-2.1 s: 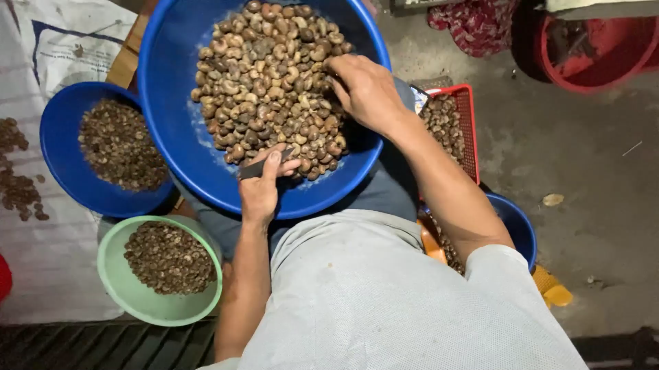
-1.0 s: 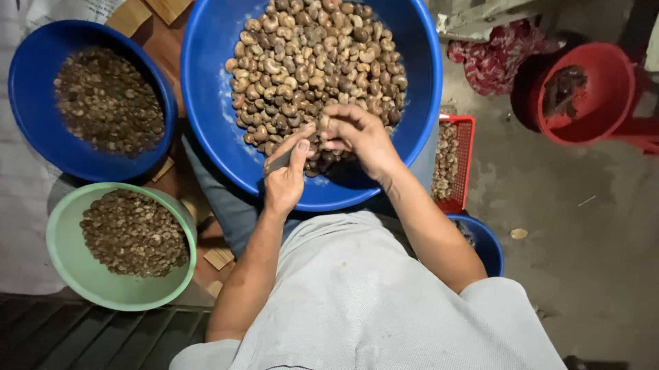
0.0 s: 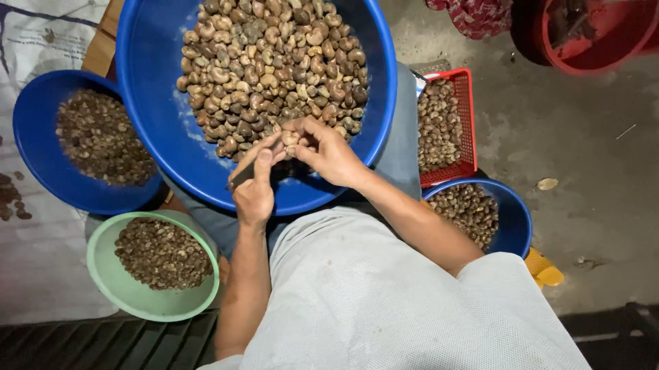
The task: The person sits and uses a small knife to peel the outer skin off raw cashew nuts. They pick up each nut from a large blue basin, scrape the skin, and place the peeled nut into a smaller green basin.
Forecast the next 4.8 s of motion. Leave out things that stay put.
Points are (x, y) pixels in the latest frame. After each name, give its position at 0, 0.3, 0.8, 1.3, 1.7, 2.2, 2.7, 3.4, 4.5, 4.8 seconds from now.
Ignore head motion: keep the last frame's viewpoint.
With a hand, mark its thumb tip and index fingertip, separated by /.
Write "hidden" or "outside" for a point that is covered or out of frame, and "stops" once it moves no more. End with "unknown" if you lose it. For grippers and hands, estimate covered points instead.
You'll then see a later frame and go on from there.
left hand: (266, 150)/(276, 138) (259, 151)/(269, 137) (264, 149)/(275, 135) (265, 151)/(275, 137) (261, 150)/(270, 135) (262, 149)/(270, 135) (264, 150)/(271, 135) (255, 150)/(264, 134) (259, 147)/(268, 131) (254, 145)/(262, 131)
right hand: (294, 150)/(287, 127) (291, 149)/(287, 125) (287, 144)/(284, 122) (290, 144)/(283, 123) (290, 145)/(284, 125) (295, 144)/(284, 128) (295, 142)/(282, 131) (293, 143)/(282, 127) (295, 134)/(287, 119) (281, 80)/(289, 89)

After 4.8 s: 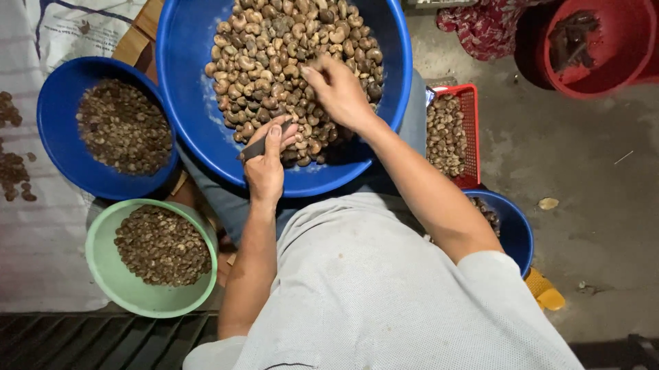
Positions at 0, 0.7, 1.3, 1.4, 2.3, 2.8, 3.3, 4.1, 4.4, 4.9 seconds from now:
right hand: (306, 72)/(312, 83) (303, 124)/(305, 116) (309, 122)/(302, 110) (309, 121)/(300, 109) (302, 123)/(301, 109) (306, 113)/(300, 106) (308, 125)/(304, 109) (445, 147)/(437, 138) (468, 202)/(472, 201) (373, 102)/(367, 88)

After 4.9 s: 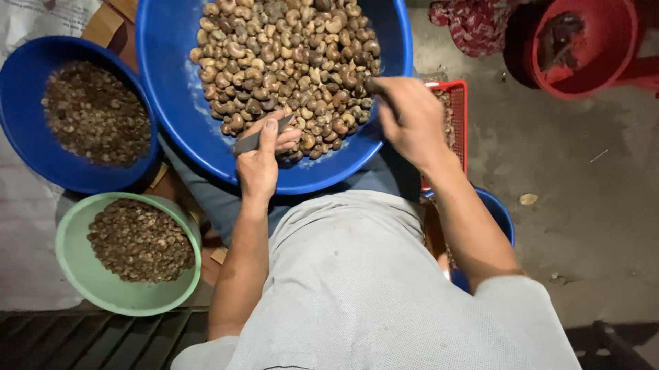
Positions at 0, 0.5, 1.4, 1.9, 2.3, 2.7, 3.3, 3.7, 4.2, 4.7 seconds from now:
raw cashew nut: hidden hidden (305, 123) (321, 122) hidden hidden hidden hidden hidden hidden
left hand: (270, 123)/(282, 111) (270, 125)/(281, 112) (282, 129)/(292, 116) (275, 121)/(284, 112) (276, 117)/(288, 104) (274, 118)/(287, 105) (270, 120)/(283, 107) (275, 119)/(284, 103) (285, 117)/(295, 105) (279, 119)/(292, 105)
right hand: (374, 97)/(369, 82) (341, 99)/(347, 87) (309, 127)/(303, 109) (319, 120)/(317, 103) (462, 165)/(460, 172) (468, 187)/(478, 189) (329, 120)/(329, 100) (307, 108)/(309, 104) (308, 114)/(305, 102) (307, 118)/(304, 102)

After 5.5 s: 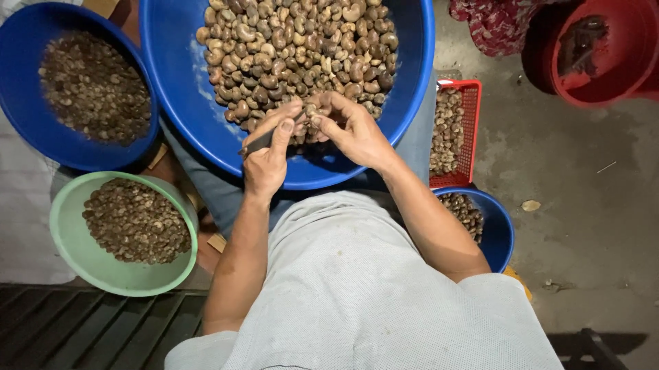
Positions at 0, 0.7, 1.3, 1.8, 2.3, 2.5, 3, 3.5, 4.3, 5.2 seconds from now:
small dark peeling knife: (266, 139) (268, 139) (268, 143) (268, 138) (268, 140) (263, 138) (268, 137) (280, 135) (276, 133) (271, 137)
left hand: (287, 120)/(298, 106) (285, 121)/(298, 106) (290, 123)/(301, 111) (286, 123)/(298, 108) (292, 122)/(300, 108) (289, 120)/(295, 108) (287, 119)/(293, 107) (308, 125)/(309, 114) (293, 125)/(300, 111) (289, 122)/(299, 107)
right hand: (317, 118)/(310, 103) (318, 114)/(308, 100) (315, 113)/(310, 108) (318, 110)/(310, 98) (314, 118)/(305, 101) (316, 117)/(309, 101) (346, 97)/(346, 84) (457, 131)/(460, 126) (370, 95)/(361, 73) (333, 105)/(325, 94)

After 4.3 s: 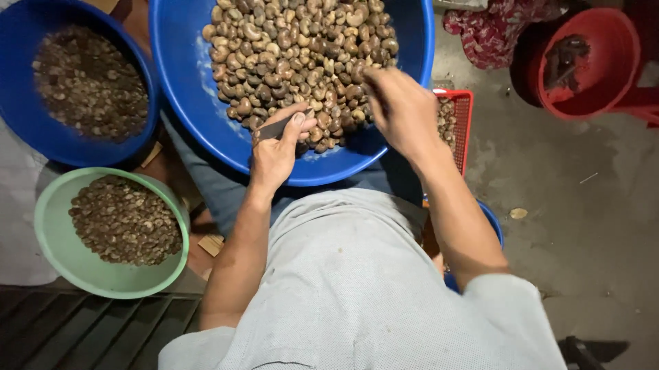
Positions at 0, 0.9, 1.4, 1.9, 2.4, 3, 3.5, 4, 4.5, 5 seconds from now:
raw cashew nut: hidden (329, 100) (315, 110) stops
right hand: (374, 93)/(367, 70) (336, 103)/(328, 91) (316, 116)/(313, 94) (318, 112)/(314, 97) (324, 110)/(314, 99) (317, 115)/(316, 97) (320, 117)/(320, 100) (324, 110)/(319, 91) (323, 111)/(317, 93) (322, 118)/(317, 94)

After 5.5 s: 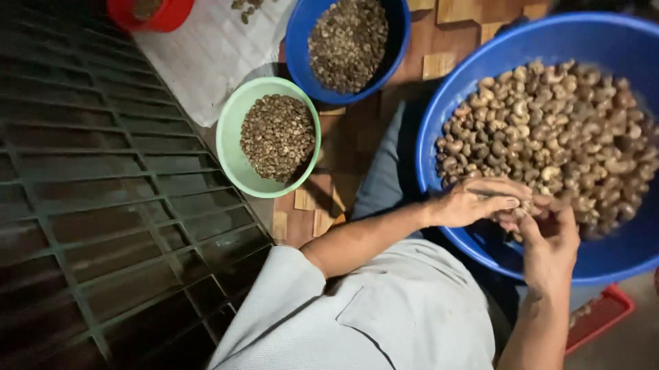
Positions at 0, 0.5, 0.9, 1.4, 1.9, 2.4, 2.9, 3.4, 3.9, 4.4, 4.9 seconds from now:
small dark peeling knife: (490, 193) (492, 196) (473, 185) (491, 189) (475, 191) (475, 176) (468, 195) (468, 180) stops
raw cashew nut: (520, 210) (523, 212) (623, 291) hidden hidden hidden hidden hidden hidden hidden hidden
left hand: (508, 205)/(522, 199) (508, 209)/(520, 203) (508, 195)/(513, 195) (516, 193)/(526, 191) (497, 199)/(510, 196) (495, 179)/(500, 173) (488, 205)/(503, 203) (500, 189)/(510, 186) (494, 191)/(503, 189) (491, 194)/(501, 189) (498, 193)/(509, 189)
right hand: (523, 217)/(535, 201) (526, 218)/(537, 204) (626, 294)/(640, 288) outside (566, 213)/(595, 187) (568, 203)/(570, 205) (526, 220)/(522, 206) (508, 204)/(515, 184) (493, 199)/(506, 184) (495, 199)/(509, 185) (503, 200)/(516, 186)

